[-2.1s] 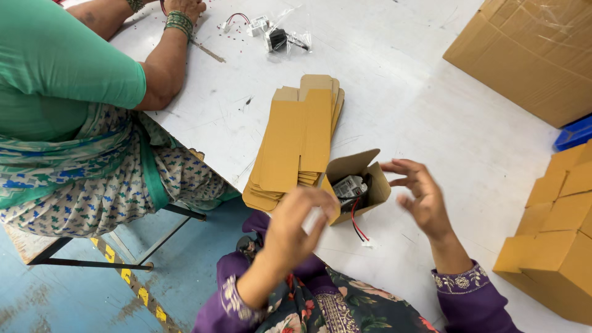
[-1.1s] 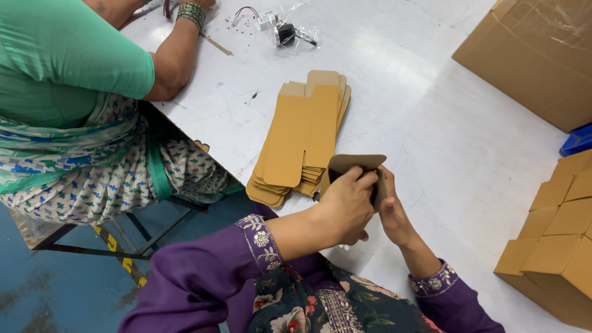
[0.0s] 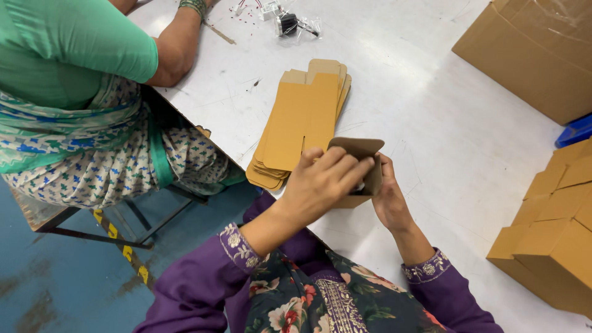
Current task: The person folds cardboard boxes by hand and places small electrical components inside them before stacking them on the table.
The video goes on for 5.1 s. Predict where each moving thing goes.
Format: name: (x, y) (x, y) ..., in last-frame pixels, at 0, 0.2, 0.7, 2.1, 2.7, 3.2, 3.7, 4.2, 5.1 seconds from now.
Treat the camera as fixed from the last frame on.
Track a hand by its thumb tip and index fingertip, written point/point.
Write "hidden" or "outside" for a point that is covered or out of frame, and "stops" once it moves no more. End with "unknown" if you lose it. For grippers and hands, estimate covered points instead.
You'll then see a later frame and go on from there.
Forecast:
small brown cardboard box: (356, 174) (357, 178) (355, 181) (340, 190) (342, 192) (331, 198) (332, 203) (334, 206) (331, 223)
bagged LED light with white driver and wires: (359, 186) (359, 190) hidden (333, 195) (332, 196) (321, 200) (323, 210) (325, 210) (330, 225)
left hand: (352, 178)/(361, 165) (351, 173)/(351, 173) (344, 176)/(351, 163) (325, 189)/(313, 168) (323, 196)/(316, 168) (324, 212)/(306, 182) (321, 221)/(308, 183) (321, 217)/(308, 190) (323, 221)/(313, 202)
right hand: (391, 183)/(372, 153) (387, 173)/(365, 160) (357, 185)/(356, 162) (342, 219)/(372, 164) (345, 203)/(343, 178) (333, 203)/(330, 183) (327, 204)/(328, 183) (326, 223)/(340, 178) (340, 222)/(337, 197)

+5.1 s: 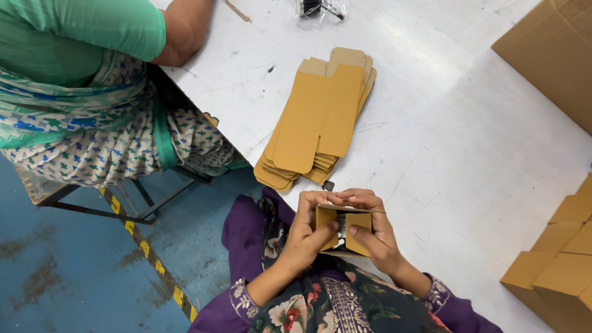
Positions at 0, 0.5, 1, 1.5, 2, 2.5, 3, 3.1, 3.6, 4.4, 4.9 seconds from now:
small brown cardboard box: (343, 228) (393, 211) (395, 212) (400, 205) (404, 211) (394, 204) (399, 179) (428, 183) outside hidden hidden
left hand: (334, 224)/(325, 204) (375, 220)/(375, 208) (385, 234)/(384, 195) (387, 229)/(394, 211) (383, 237)/(396, 228) (384, 231)/(388, 214) (380, 204)/(363, 170) (379, 211)/(368, 175) (368, 218)/(368, 208) (377, 224)/(377, 216) (264, 116)/(263, 112)
right hand: (353, 227)/(351, 201) (439, 222)/(404, 206) (395, 239)/(402, 203) (407, 229)/(400, 215) (404, 243)/(417, 212) (387, 240)/(406, 215) (379, 207)/(434, 164) (418, 219)/(461, 166) outside outside (361, 55)/(355, 30)

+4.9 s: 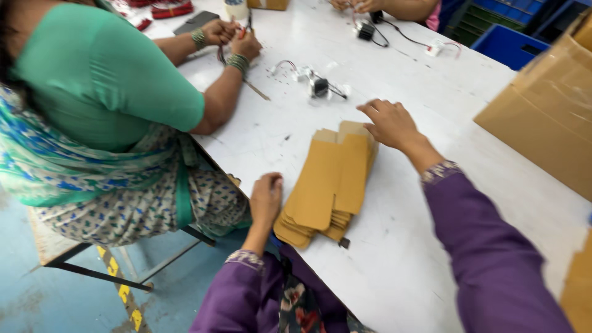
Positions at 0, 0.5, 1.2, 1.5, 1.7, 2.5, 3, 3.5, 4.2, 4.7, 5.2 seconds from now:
small brown folding cardboard box: (334, 176) (334, 176) (334, 176) (334, 176) (337, 177) (415, 231) (384, 279) (387, 304) (390, 256) (381, 262) (375, 292)
bagged black LED light with white driver and wires: (319, 87) (316, 86) (450, 169) (478, 209) (479, 219) stops
left hand: (280, 178)/(278, 175) (277, 180)/(278, 178) (284, 180)/(279, 179) (293, 181)/(290, 175) (309, 192)/(298, 178) (371, 279)/(362, 261) (369, 282)/(354, 242) (351, 304)/(343, 279) (379, 264)/(369, 253) (367, 323)/(364, 283) (380, 313)/(361, 255)
right hand: (365, 128)/(359, 108) (329, 101)/(314, 78) (460, 186)/(456, 165) (434, 223)/(448, 194) (366, 227)/(377, 198) (410, 246)/(458, 206) (374, 285)/(401, 230) (373, 324)/(389, 265) (363, 293)/(398, 232) (380, 286)/(426, 229) (376, 313)/(405, 245)

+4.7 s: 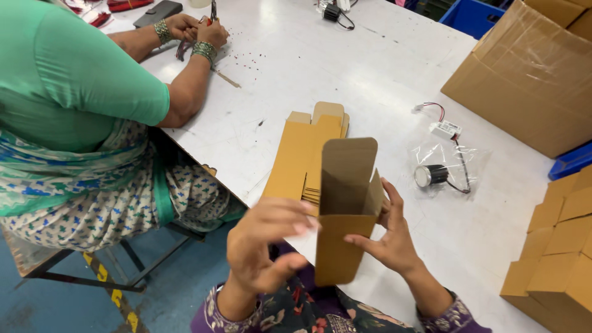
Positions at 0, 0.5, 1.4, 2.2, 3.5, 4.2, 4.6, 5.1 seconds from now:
small brown folding cardboard box: (346, 217) (342, 243) (329, 265) (336, 261) (351, 268) stops
left hand: (319, 255)/(313, 221) (348, 261)/(326, 212) (318, 242)/(316, 221) (335, 244)/(328, 221) (358, 267)/(334, 216) (359, 270)/(339, 219) (363, 276)/(339, 226) (358, 274)/(334, 232)
right hand: (349, 240)/(385, 182) (349, 266)/(368, 200) (338, 280)/(338, 237) (346, 266)/(346, 221) (359, 238)/(358, 227) (354, 255)/(350, 241) (358, 260)/(369, 241) (355, 259)/(365, 248)

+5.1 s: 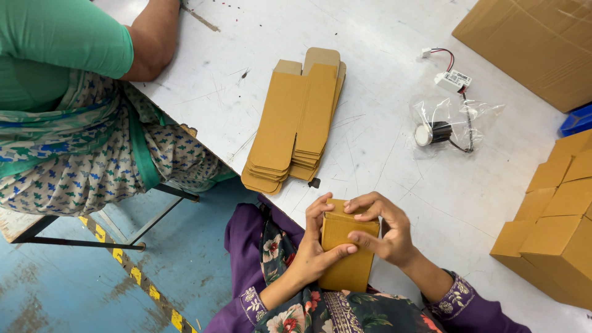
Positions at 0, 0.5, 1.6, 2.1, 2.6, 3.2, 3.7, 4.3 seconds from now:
small brown folding cardboard box: (349, 245) (344, 246) (363, 235) (364, 195) (356, 193) (355, 200) (352, 195) (337, 189)
bagged black LED light with white driver and wires: (438, 129) (438, 129) (438, 129) (438, 129) (438, 129) (447, 134) (474, 153) (367, 244)
left hand: (354, 248)/(331, 204) (343, 246)/(327, 219) (320, 202)/(306, 182) (372, 226)/(335, 172) (355, 230)/(324, 165) (351, 234)/(321, 172) (350, 232)/(315, 168) (346, 236)/(310, 169)
right hand: (352, 234)/(363, 223) (345, 237)/(355, 226) (371, 216)/(380, 185) (379, 188)/(381, 161) (380, 188)/(377, 171) (432, 153)/(447, 118) (480, 165)/(466, 129) (347, 216)/(341, 202)

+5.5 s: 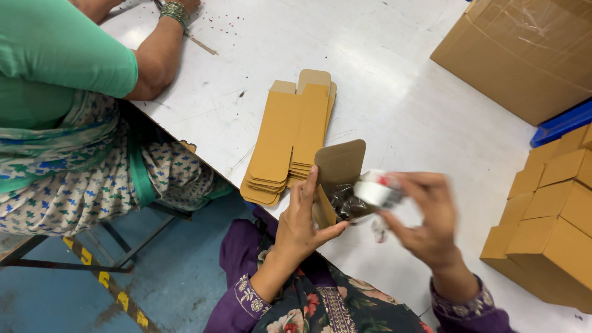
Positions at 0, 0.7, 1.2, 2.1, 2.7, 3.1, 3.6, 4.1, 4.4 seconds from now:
small brown folding cardboard box: (340, 188) (341, 187) (344, 190) (353, 198) (351, 202) (353, 207) (358, 218) stops
bagged black LED light with white driver and wires: (356, 198) (341, 205) (345, 203) (365, 193) (352, 196) hidden hidden hidden hidden
left hand: (348, 226)/(313, 167) (348, 228)/(313, 167) (346, 230)/(312, 170) (351, 207)/(339, 188) (349, 205)/(337, 184) (345, 197)/(343, 186) (340, 217)/(345, 214) (346, 250)/(340, 220) (348, 246)/(343, 217)
right hand: (380, 208)/(394, 178) (366, 211)/(340, 201) (408, 210)/(400, 198) (380, 181)/(393, 160) (361, 206)/(354, 177) (366, 193)/(355, 183) (374, 204)/(368, 212) (361, 247)/(367, 219) (365, 238)/(370, 216)

